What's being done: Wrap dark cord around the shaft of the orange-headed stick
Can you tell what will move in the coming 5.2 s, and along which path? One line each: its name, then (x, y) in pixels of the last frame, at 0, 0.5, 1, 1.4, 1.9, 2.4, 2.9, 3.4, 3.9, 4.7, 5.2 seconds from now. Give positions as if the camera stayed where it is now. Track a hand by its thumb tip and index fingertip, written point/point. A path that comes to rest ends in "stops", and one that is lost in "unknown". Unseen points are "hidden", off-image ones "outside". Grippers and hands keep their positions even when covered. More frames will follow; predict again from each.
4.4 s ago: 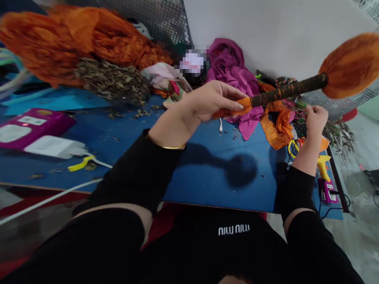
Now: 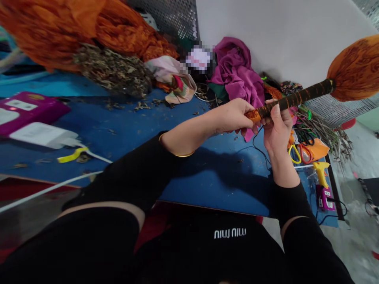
wrapped stick with orange head: (253, 116) (254, 116) (258, 112) (261, 110) (258, 107) (253, 105) (254, 115) (254, 114) (254, 121) (255, 121) (241, 102)
thin dark cord: (256, 136) (256, 135) (258, 134) (260, 134) (259, 132) (261, 135) (261, 141) (256, 139) (253, 140) (251, 141) (309, 108)
left hand: (252, 130)/(257, 131) (262, 122)/(249, 126) (258, 117)/(257, 114) (257, 117)/(260, 108) (257, 114)/(264, 102) (252, 111)/(257, 105) (253, 118)/(254, 117) (253, 119)/(253, 122) (250, 122)/(254, 121) (252, 122)/(257, 118) (239, 107)/(245, 98)
right hand: (275, 101)/(268, 104) (276, 101)/(268, 103) (282, 100)/(275, 102) (285, 99)/(277, 102) (292, 103)/(281, 112) (288, 102)/(271, 112) (281, 109)/(268, 117) (286, 107)/(271, 114) (282, 100)/(268, 112) (274, 101)/(267, 114) (335, 104)/(329, 114)

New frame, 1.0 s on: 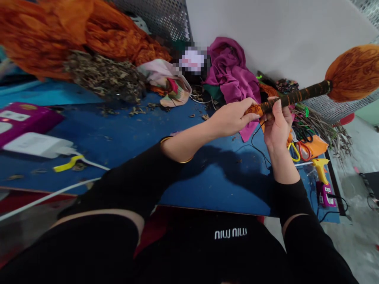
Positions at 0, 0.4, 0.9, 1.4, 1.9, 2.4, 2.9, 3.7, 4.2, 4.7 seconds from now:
wrapped stick with orange head: (254, 111) (257, 109) (253, 106) (248, 105) (250, 114) (251, 113) (251, 120) (251, 120) (236, 102) (243, 100)
thin dark cord: (255, 133) (257, 133) (256, 131) (258, 134) (258, 140) (252, 139) (250, 139) (248, 141) (306, 104) (283, 111)
left hand: (254, 116)/(254, 114) (254, 116)/(256, 107) (253, 113)/(260, 100) (248, 111)/(253, 104) (249, 117)/(251, 116) (249, 118)/(249, 121) (246, 122)/(251, 120) (248, 122)/(253, 117) (235, 107)/(241, 98) (244, 104)/(246, 96)
right hand: (277, 98)/(270, 100) (281, 97)/(273, 100) (287, 101)/(277, 110) (282, 100)/(266, 110) (276, 107)/(264, 116) (281, 105)/(266, 112) (277, 98)/(264, 110) (268, 100)/(263, 112) (331, 99)/(326, 110) (294, 109)/(292, 115)

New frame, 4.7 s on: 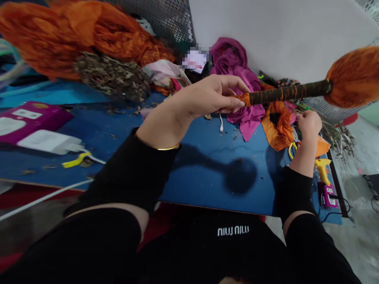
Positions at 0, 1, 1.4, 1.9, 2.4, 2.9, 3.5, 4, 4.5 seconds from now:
wrapped stick with orange head: (244, 99) (249, 104) (250, 106) (251, 113) (251, 115) (253, 119) (252, 117) (239, 106) (246, 102)
thin dark cord: (284, 110) (262, 134) (264, 134) (271, 133) (269, 134) (265, 137) (268, 136) (310, 110) (284, 111)
right hand: (295, 109)/(294, 115) (273, 102)/(264, 118) (272, 106)/(261, 119) (278, 105)/(267, 116) (278, 106)/(265, 115) (266, 98)/(262, 108) (278, 95)/(273, 107) (337, 102)/(332, 108) (299, 115)/(296, 116)

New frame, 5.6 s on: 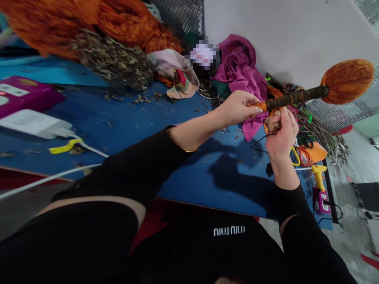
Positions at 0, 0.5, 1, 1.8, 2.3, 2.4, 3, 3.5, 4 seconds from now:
wrapped stick with orange head: (259, 106) (255, 112) (255, 117) (259, 123) (247, 104) (247, 107) (255, 103) (256, 101) (256, 108)
thin dark cord: (264, 137) (264, 133) (264, 131) (263, 137) (313, 113) (312, 115) (253, 128) (271, 114) (266, 130)
left hand: (260, 113)/(262, 113) (255, 114)/(256, 114) (254, 118)/(256, 116) (255, 122)/(262, 120) (244, 106)/(250, 100) (245, 109)/(249, 103) (255, 109)/(260, 103) (257, 107)/(262, 106) (256, 112)/(258, 110)
right hand: (285, 105)/(273, 122) (284, 109)/(268, 119) (281, 106)/(269, 116) (278, 102)/(265, 115) (336, 110)/(331, 120) (335, 110)/(331, 119) (284, 104)/(276, 109) (278, 121)/(262, 123) (278, 108)/(268, 123)

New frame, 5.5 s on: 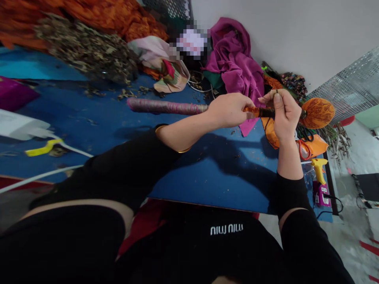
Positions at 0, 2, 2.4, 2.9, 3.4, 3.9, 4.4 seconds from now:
wrapped stick with orange head: (252, 112) (250, 99) (251, 91) (253, 99) (252, 105) (251, 111) (253, 112)
thin dark cord: (266, 126) (290, 110) (262, 113) (263, 125) (267, 128) (267, 123) (267, 128)
left hand: (250, 115)/(252, 113) (249, 107)/(256, 102) (252, 100)/(256, 90) (252, 108)/(257, 107) (251, 112)/(252, 114) (249, 118)/(252, 118) unknown
right hand: (276, 92)/(262, 99) (304, 103)/(303, 110) (255, 102)/(259, 116) (277, 94)/(270, 109) (277, 97)/(268, 111) (286, 95)/(273, 103) (280, 96)/(270, 107)

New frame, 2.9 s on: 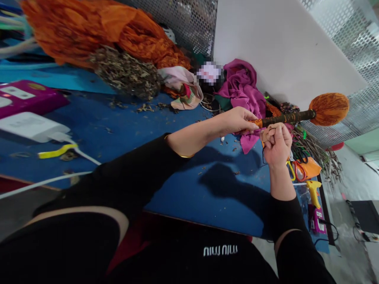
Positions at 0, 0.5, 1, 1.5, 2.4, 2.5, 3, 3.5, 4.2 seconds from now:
wrapped stick with orange head: (256, 123) (255, 127) (253, 132) (254, 133) (256, 136) (256, 135) (249, 125) (250, 128) (253, 115)
thin dark cord: (264, 146) (268, 149) (268, 145) (268, 149) (265, 150) (264, 150) (302, 137) (291, 140) (269, 145)
left hand: (255, 131)/(259, 130) (253, 133)/(253, 135) (251, 138)/(253, 138) unknown
right hand: (278, 123)/(271, 133) (278, 125)/(269, 135) (285, 124)/(273, 129) (280, 125)/(270, 131) (270, 122)/(264, 130) (268, 121)/(264, 131) (317, 130)/(314, 138) (298, 134)/(295, 136) (276, 128)/(266, 134)

